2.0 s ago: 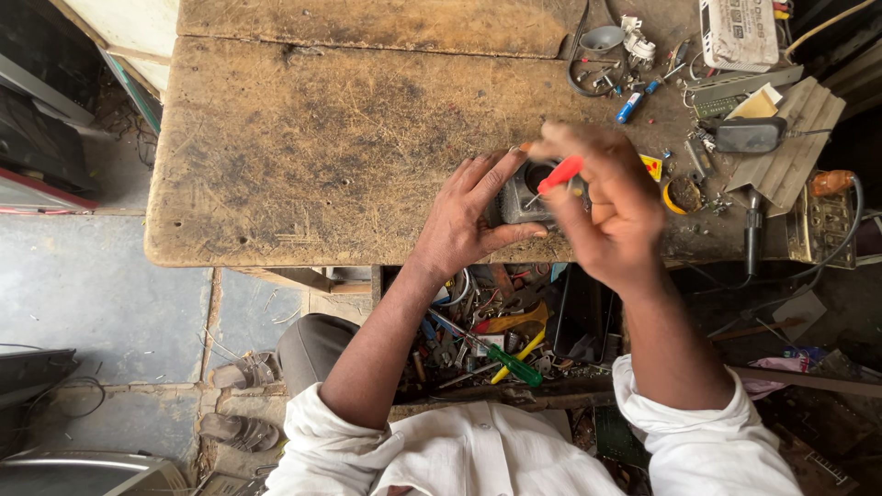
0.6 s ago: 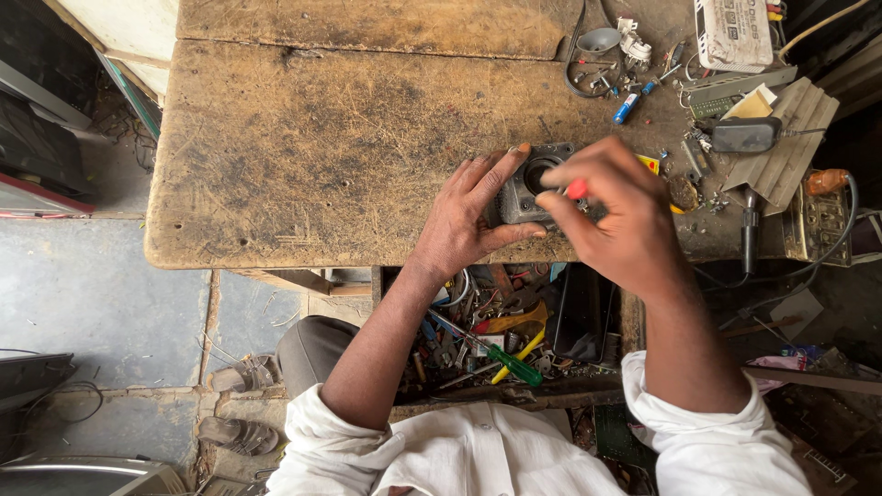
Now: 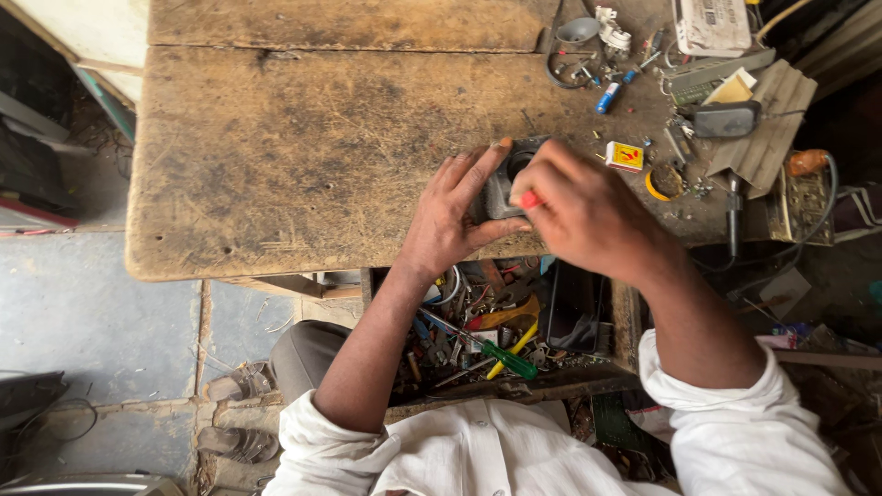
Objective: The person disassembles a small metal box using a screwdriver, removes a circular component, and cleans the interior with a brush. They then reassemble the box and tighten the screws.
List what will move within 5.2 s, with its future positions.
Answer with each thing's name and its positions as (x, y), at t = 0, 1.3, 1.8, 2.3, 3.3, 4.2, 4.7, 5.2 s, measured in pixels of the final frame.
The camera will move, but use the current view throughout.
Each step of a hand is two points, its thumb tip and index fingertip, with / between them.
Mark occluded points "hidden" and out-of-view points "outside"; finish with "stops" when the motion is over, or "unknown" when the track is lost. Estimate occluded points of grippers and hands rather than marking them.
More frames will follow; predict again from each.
small grey speaker box: (504, 183) (517, 179) (519, 183) (521, 183) (528, 212) (529, 212) (518, 218) (493, 228)
red-handled screwdriver: (528, 200) (554, 134) (558, 153) (619, 106) (575, 221) (602, 264) (601, 351) (579, 352)
dark square frame with round opening: (515, 171) (515, 171) (528, 176) (581, 111) (579, 131) stops
left hand: (525, 234)/(503, 141) (523, 237)/(481, 133) (524, 238)/(485, 135) (523, 238)/(486, 142) (514, 258)/(504, 173) (518, 259)/(504, 171) (507, 255)/(490, 181) (488, 263)/(460, 200)
right hand: (526, 198)/(532, 192) (524, 178)/(514, 115) (542, 222)/(524, 127) (573, 165)/(597, 83) (537, 240)/(557, 186) (578, 237)/(584, 224) (585, 312)/(594, 317) (560, 321)/(569, 314)

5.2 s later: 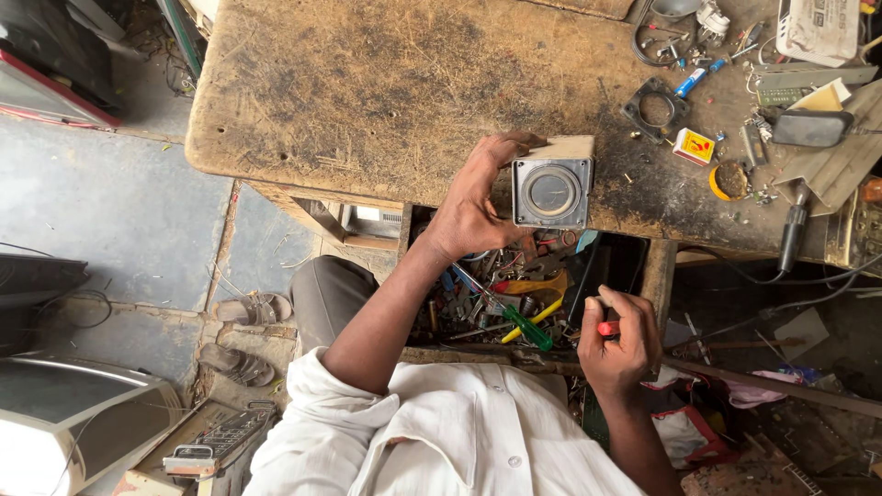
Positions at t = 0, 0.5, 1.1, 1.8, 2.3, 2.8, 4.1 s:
small grey speaker box: (553, 185) (547, 184) (528, 172) (523, 159) (511, 160) (479, 152) (521, 148)
red-handled screwdriver: (608, 328) (600, 334) (583, 336) (580, 335) (578, 330) (582, 332) (640, 268)
left hand: (537, 221)/(528, 146) (538, 228)/(523, 151) (528, 218)/(513, 156) (542, 205)/(473, 139) (516, 213)/(445, 101) (468, 203)/(441, 70) (544, 202)/(507, 92)
right hand: (594, 295)/(606, 289) (586, 304)/(594, 295) (571, 307)/(579, 299) (564, 308)/(572, 297) (562, 302)/(573, 288) (565, 306)/(576, 291) (628, 259)/(634, 243)

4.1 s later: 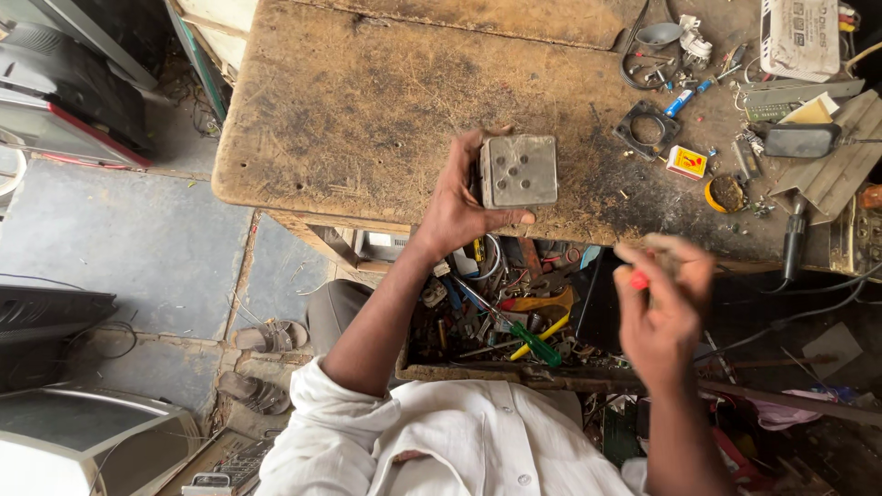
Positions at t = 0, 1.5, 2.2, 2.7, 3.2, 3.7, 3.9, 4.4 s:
red-handled screwdriver: (638, 280) (599, 181) (577, 227) (524, 253) (590, 211) (555, 243) (538, 249) (546, 243)
left hand: (541, 220)/(502, 121) (521, 221)/(521, 134) (511, 220)/(521, 157) (512, 216)/(522, 160) (513, 217)/(524, 156) (514, 212)/(524, 156) stops
right hand: (626, 272)/(630, 256) (578, 180)/(578, 167) (562, 229)/(587, 220) (533, 240)/(533, 226) (573, 214)/(583, 196) (545, 231)/(559, 220) (535, 230)/(544, 216) (546, 227)/(543, 211)

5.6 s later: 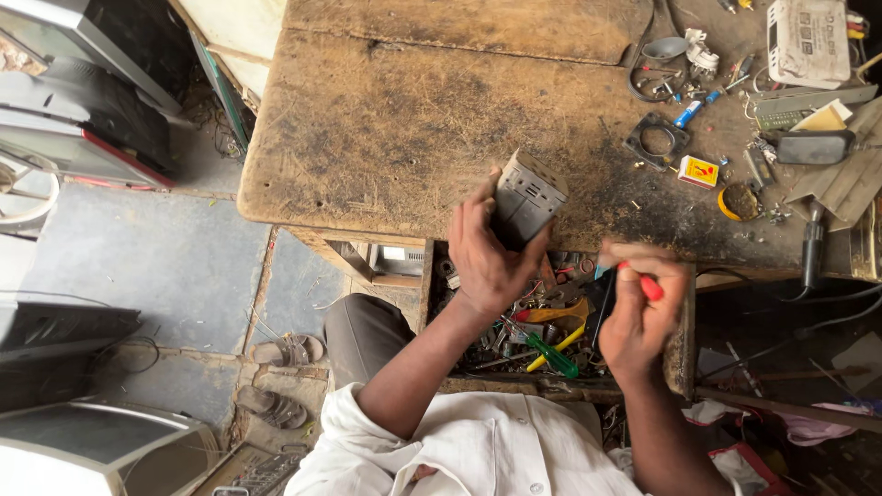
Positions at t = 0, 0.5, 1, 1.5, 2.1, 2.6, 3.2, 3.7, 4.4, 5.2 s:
small grey speaker box: (525, 201) (530, 218) (517, 237) (531, 235) (533, 214) (534, 213) (536, 211) (535, 210) (533, 213) (535, 220)
red-handled screwdriver: (639, 280) (577, 254) (581, 249) (591, 261) (635, 230) (617, 235) (600, 241) (584, 246) (614, 255) (634, 207)
left hand: (548, 221)/(488, 188) (537, 254)/(486, 219) (535, 251)/(485, 198) (549, 265)/(517, 202) (524, 247)/(535, 174) (524, 246)/(538, 173) (531, 248)/(540, 171) (527, 250)/(533, 173) (526, 247)/(524, 172) (522, 259)/(523, 186)
right hand: (623, 265)/(632, 261) (527, 251)/(570, 193) (544, 242)/(559, 200) (563, 255)/(580, 216) (631, 231)/(640, 217) (601, 238)/(629, 225) (555, 247)/(552, 242) (578, 242)/(582, 234) (602, 253)/(635, 247) (610, 211)/(626, 197)

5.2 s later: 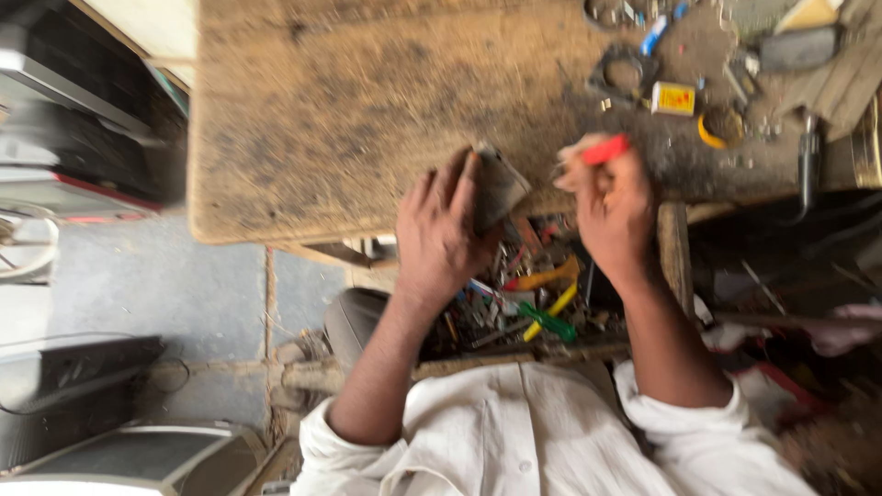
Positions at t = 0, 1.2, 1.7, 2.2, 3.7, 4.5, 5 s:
small grey speaker box: (495, 187) (487, 184) (473, 182) (425, 140) (416, 139) (414, 143) (412, 133)
red-handled screwdriver: (598, 153) (567, 85) stops
orange paintbrush with red tip: (550, 276) (517, 288) (559, 252) (589, 145) (594, 82) (494, 183) (515, 228)
left hand: (491, 229)/(473, 153) (497, 218)/(463, 138) (491, 223)/(418, 134) (450, 183)/(364, 96) (457, 193)/(347, 89) (360, 170)/(377, 103) (368, 175)/(377, 103)
right hand: (574, 162)/(589, 143) (537, 288)/(521, 273) (580, 241)/(594, 226) (580, 146)/(593, 126) (562, 79)/(581, 65) (500, 187)/(514, 176) (530, 189)/(555, 178)

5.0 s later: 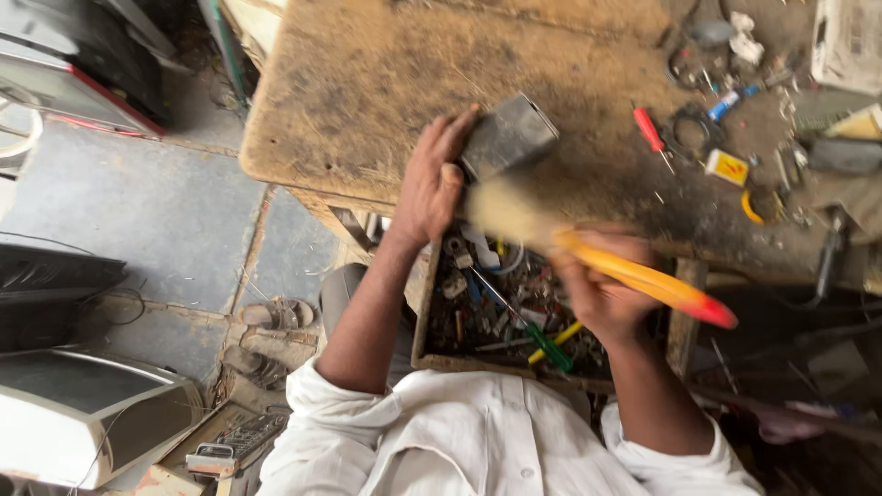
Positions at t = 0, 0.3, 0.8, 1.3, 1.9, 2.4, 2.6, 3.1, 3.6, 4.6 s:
small grey speaker box: (506, 139) (507, 140) (509, 142) (513, 153) (509, 151) (514, 152) (522, 163) (528, 179) stops
orange paintbrush with red tip: (595, 256) (600, 246) (685, 191) (597, 118) (618, 128) (641, 130) (681, 125) (644, 158) (687, 142) (666, 210)
left hand: (461, 166)/(473, 100) (475, 188)/(469, 104) (517, 197)/(475, 107) (506, 202)/(482, 118) (507, 201)/(482, 120) (509, 197)/(485, 113) (508, 210)/(518, 138) (535, 226)/(481, 150) (528, 227)/(483, 154) (532, 236)/(482, 157)
right hand: (594, 223)/(625, 219) (606, 214)/(636, 218) (652, 170)/(679, 163) (591, 109)/(602, 94) (601, 135)/(616, 120) (606, 124)/(627, 103) (653, 125)/(675, 121) (619, 159)/(635, 139) (625, 132)/(641, 118) (642, 194)/(660, 182)

